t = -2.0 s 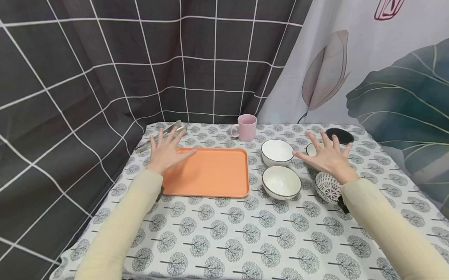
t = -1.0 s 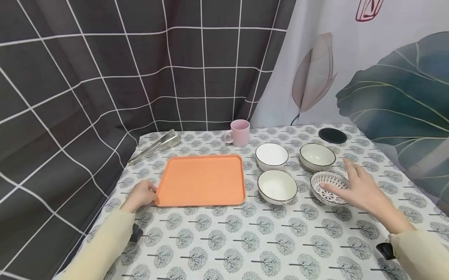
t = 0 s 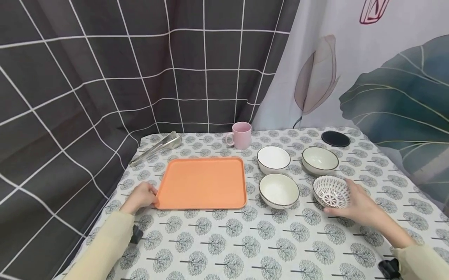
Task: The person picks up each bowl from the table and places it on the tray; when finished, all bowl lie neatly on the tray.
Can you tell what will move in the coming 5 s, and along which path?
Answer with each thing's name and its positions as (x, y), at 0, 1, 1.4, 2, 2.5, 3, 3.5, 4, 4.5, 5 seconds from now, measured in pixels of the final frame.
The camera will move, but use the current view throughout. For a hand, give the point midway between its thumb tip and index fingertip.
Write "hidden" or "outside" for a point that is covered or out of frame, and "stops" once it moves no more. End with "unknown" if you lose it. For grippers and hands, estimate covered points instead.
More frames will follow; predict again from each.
black-and-white patterned bowl: (333, 193) (329, 188) (318, 182) (302, 175) (288, 173) (273, 171) (258, 170) (245, 169) (235, 166) (223, 165)
right hand: (341, 195) (338, 188) (326, 183) (309, 174) (296, 173) (281, 170) (266, 169) (253, 168) (242, 166) (230, 165)

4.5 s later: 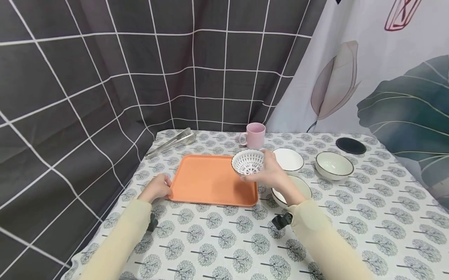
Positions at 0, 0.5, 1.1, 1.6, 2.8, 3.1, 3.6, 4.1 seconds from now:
black-and-white patterned bowl: (248, 164) (237, 163) (225, 164) (217, 161) (207, 165) (205, 166) (202, 164) (202, 162)
right hand: (255, 164) (244, 164) (231, 163) (225, 160) (213, 165) (211, 166) (209, 163) (208, 163)

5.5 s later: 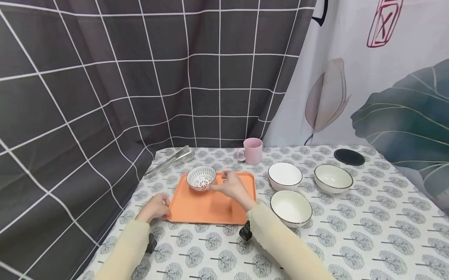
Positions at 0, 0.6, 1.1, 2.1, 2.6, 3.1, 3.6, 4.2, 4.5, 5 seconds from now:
right hand: (218, 180) (221, 177) (232, 171) (257, 167) (265, 167) (278, 170) (290, 169) (307, 166) (317, 166) (328, 167)

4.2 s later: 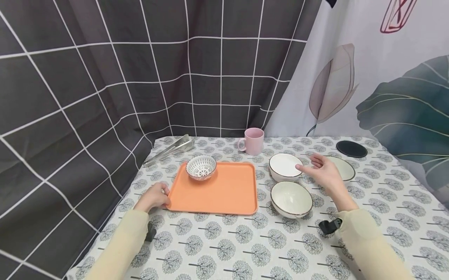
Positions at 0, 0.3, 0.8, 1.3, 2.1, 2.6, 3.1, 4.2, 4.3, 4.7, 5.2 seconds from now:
pale green dark-rimmed bowl: (336, 170) (336, 170) (336, 170) (336, 170) (334, 170) (335, 169) (335, 166) (315, 159) (313, 158) (308, 156) (300, 156)
right hand: (310, 159) (320, 159) (331, 160) (343, 164) (343, 171) (344, 170) (343, 167) (320, 159) (318, 158) (315, 156) (307, 155)

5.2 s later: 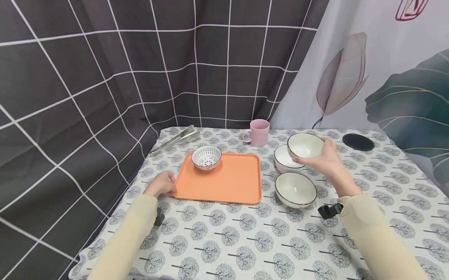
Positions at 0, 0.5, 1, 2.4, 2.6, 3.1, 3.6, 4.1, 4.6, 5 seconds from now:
pale green dark-rimmed bowl: (306, 147) (296, 149) (288, 151) (265, 154) (262, 155) (256, 158) (249, 159) (245, 158) (241, 158) (241, 158)
right hand: (313, 147) (302, 150) (294, 152) (270, 155) (268, 155) (262, 157) (254, 159) (251, 158) (246, 158) (247, 157)

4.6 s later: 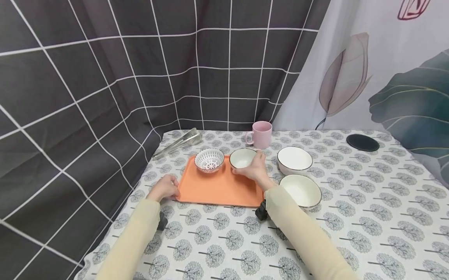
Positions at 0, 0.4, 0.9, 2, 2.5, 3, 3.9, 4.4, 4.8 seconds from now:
right hand: (249, 160) (250, 159) (253, 159) (267, 162) (272, 166) (283, 171) (307, 185) (304, 193) (303, 193)

